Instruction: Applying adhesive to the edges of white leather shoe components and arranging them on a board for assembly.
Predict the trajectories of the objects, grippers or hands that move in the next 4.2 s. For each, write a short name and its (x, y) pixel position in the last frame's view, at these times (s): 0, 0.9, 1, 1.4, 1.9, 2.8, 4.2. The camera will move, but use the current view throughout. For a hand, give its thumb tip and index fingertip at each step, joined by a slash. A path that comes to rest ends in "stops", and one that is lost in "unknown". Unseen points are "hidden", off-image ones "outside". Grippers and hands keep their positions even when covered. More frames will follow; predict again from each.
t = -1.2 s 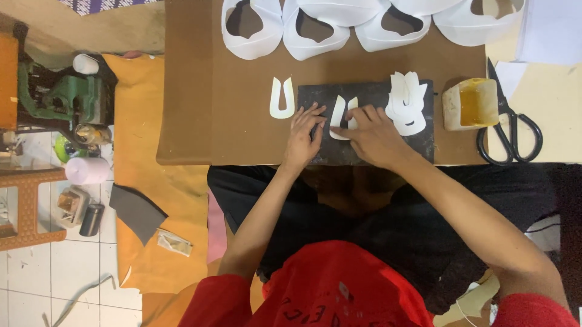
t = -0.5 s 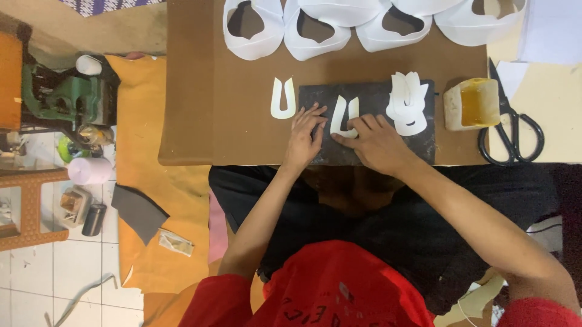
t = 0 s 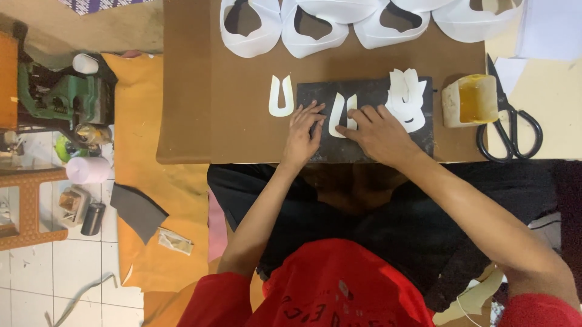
left hand: (321, 122)/(327, 118) (321, 122)/(327, 118) (321, 122)/(327, 118) (321, 122)/(327, 118) (322, 121)/(327, 117) (321, 121)/(326, 118) (328, 131)/(329, 129)
right hand: (354, 132)/(342, 132) (360, 140)/(342, 132) (365, 143)/(348, 133) (356, 149)/(350, 138) (357, 145)/(347, 136) (347, 120)/(337, 106) (383, 142)/(386, 113)

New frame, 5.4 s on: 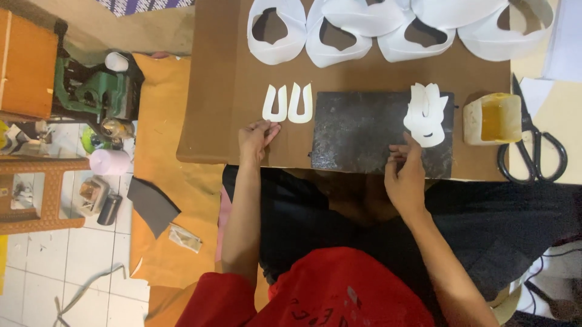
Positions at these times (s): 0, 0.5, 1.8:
left hand: (267, 121)/(268, 121) (262, 123)/(265, 123) (416, 133)/(419, 123)
right hand: (395, 160)/(406, 133) (397, 165)/(406, 139) (490, 129)/(494, 131)

